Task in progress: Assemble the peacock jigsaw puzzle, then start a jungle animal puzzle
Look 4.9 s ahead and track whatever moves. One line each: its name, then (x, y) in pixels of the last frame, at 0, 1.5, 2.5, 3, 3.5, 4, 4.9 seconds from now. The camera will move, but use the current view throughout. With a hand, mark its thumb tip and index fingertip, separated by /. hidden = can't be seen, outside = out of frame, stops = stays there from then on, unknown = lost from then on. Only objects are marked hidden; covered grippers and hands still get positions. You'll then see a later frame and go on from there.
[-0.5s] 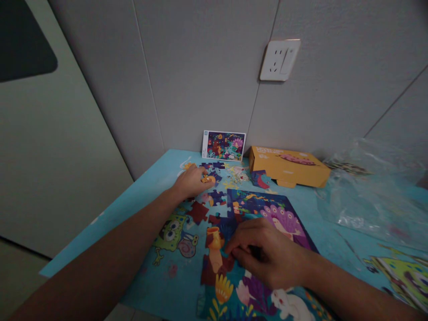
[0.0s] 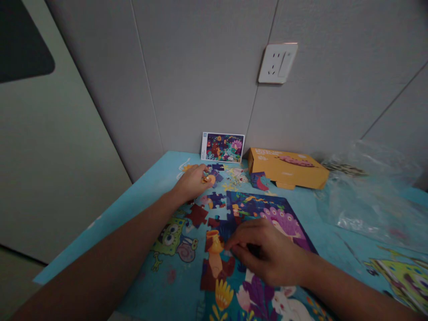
purple puzzle piece with orange figure: (211, 178) (244, 200) (222, 184) (216, 184) (217, 173) (228, 182) (228, 187)
left hand: (211, 182)/(209, 173) (233, 200)/(234, 194) (218, 181)/(217, 182) (211, 179)/(217, 178) (211, 171)/(209, 172) (223, 176)/(217, 178) (185, 168)/(182, 164)
right hand: (238, 252)/(227, 257) (246, 199)/(248, 199) (245, 207)/(241, 203) (244, 208)/(240, 202) (244, 210)/(239, 203) (243, 208)/(238, 206) (243, 214)/(237, 214)

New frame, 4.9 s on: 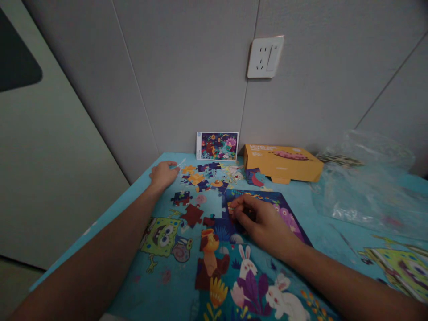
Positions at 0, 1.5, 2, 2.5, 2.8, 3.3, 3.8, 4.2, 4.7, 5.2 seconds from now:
dark red puzzle piece: hidden (208, 182) (208, 182) (207, 184) (210, 176) (210, 192) (220, 207) (214, 218) (204, 225) (204, 228)
left hand: (180, 169)/(178, 165) (197, 174)/(195, 171) (191, 181)/(196, 186) (209, 191)/(210, 173) (213, 184)/(213, 163) (213, 190)/(222, 178) (222, 204)/(234, 194) (209, 219)/(228, 208) (205, 224)/(203, 217) (210, 225)/(209, 216)
right hand: (236, 211)/(231, 212) (235, 209)/(230, 205) (236, 209)/(231, 207) (235, 209)/(231, 208) (229, 234)/(219, 224) (229, 265)/(213, 227) (240, 210)/(233, 207) (240, 213)/(240, 204) (239, 214)/(240, 203) (235, 225)/(238, 205)

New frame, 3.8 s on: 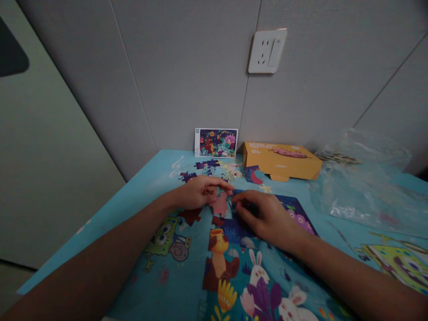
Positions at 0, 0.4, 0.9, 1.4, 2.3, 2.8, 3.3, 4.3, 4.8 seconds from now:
dark red puzzle piece: (219, 204) (213, 215) (202, 223) (202, 226) (207, 229) (195, 239) (198, 242) (225, 207) (213, 208)
left hand: (222, 201)/(234, 191) (208, 216)/(228, 206) (203, 222)/(201, 214) (209, 223)/(208, 213) (210, 225)/(210, 223) (207, 242)/(216, 241) (199, 237)/(202, 222) (228, 212)/(228, 194) (216, 200)/(227, 200)
right hand: (239, 207)/(232, 204) (239, 210)/(239, 201) (238, 211)/(239, 200) (235, 222)/(237, 203) (231, 291)/(223, 209) outside/(215, 220) outside/(216, 212) (232, 213)/(243, 225) (236, 207)/(245, 227)

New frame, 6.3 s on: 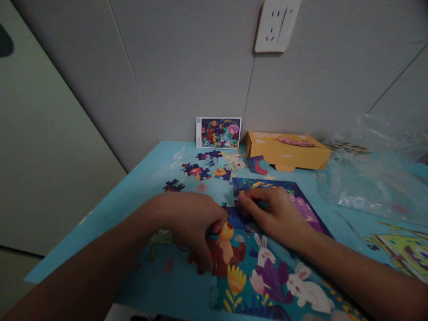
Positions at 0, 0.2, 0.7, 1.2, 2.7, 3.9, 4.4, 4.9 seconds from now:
dark red puzzle piece: (203, 257) (201, 261) (198, 258) (202, 238) (224, 205) (203, 245) (201, 232) (207, 216)
left hand: (207, 274)/(209, 238) (213, 262)/(205, 245) (198, 276)/(202, 246) (221, 237)/(225, 232) (231, 197)/(222, 197) (205, 240)/(202, 222) (208, 225)/(204, 211) (210, 209)/(207, 200)
right hand: (238, 197)/(249, 217) (237, 199)/(248, 218) (236, 200)/(248, 220) (237, 200)/(248, 220) (235, 208)/(250, 233) (236, 207)/(251, 228) (236, 209)/(248, 229) (235, 211)/(248, 230)

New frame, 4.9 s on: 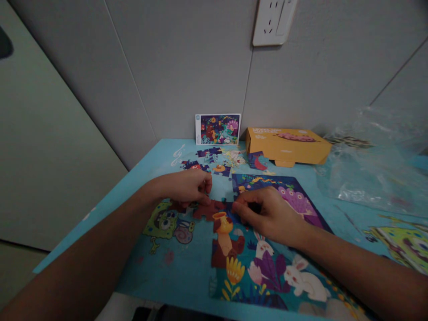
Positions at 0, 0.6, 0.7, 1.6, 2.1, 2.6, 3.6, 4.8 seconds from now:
purple puzzle piece with orange figure: (221, 169) (221, 169) (221, 169) (221, 169) (221, 169) (221, 169) (219, 171) (230, 187)
left hand: (210, 204)/(207, 195) (214, 204)/(202, 187) (217, 187)/(201, 181) (184, 216)/(186, 196) (186, 212)/(189, 194) (205, 167)/(207, 168) (220, 179)/(220, 174) (230, 177)/(231, 179)
right hand: (234, 205)/(247, 224) (233, 214)/(224, 216) (233, 214)/(224, 216) (236, 211)/(226, 216) (245, 190)/(237, 190) (250, 171)/(255, 169) (252, 174)/(250, 190) (237, 188)/(244, 200)

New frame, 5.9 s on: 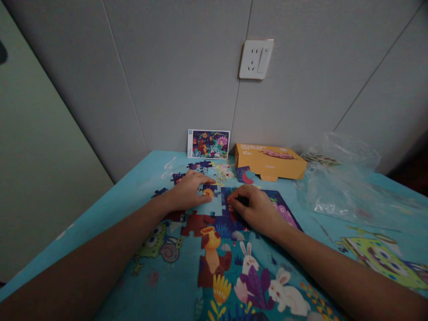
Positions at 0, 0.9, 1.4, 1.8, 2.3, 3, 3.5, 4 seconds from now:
purple puzzle piece with red figure: (178, 178) (178, 178) (178, 178) (178, 178) (181, 177) (165, 176) (157, 176) (157, 176)
left hand: (210, 198)/(215, 185) (215, 200)/(218, 195) (217, 198)/(219, 198) (168, 172)/(174, 162) (187, 182)/(183, 178) (168, 170)/(166, 168) (193, 189)/(191, 182) (197, 192)/(189, 182)
right hand: (234, 202)/(229, 205) (231, 203)/(224, 202) (232, 201)/(224, 196) (220, 223)/(211, 201) stops

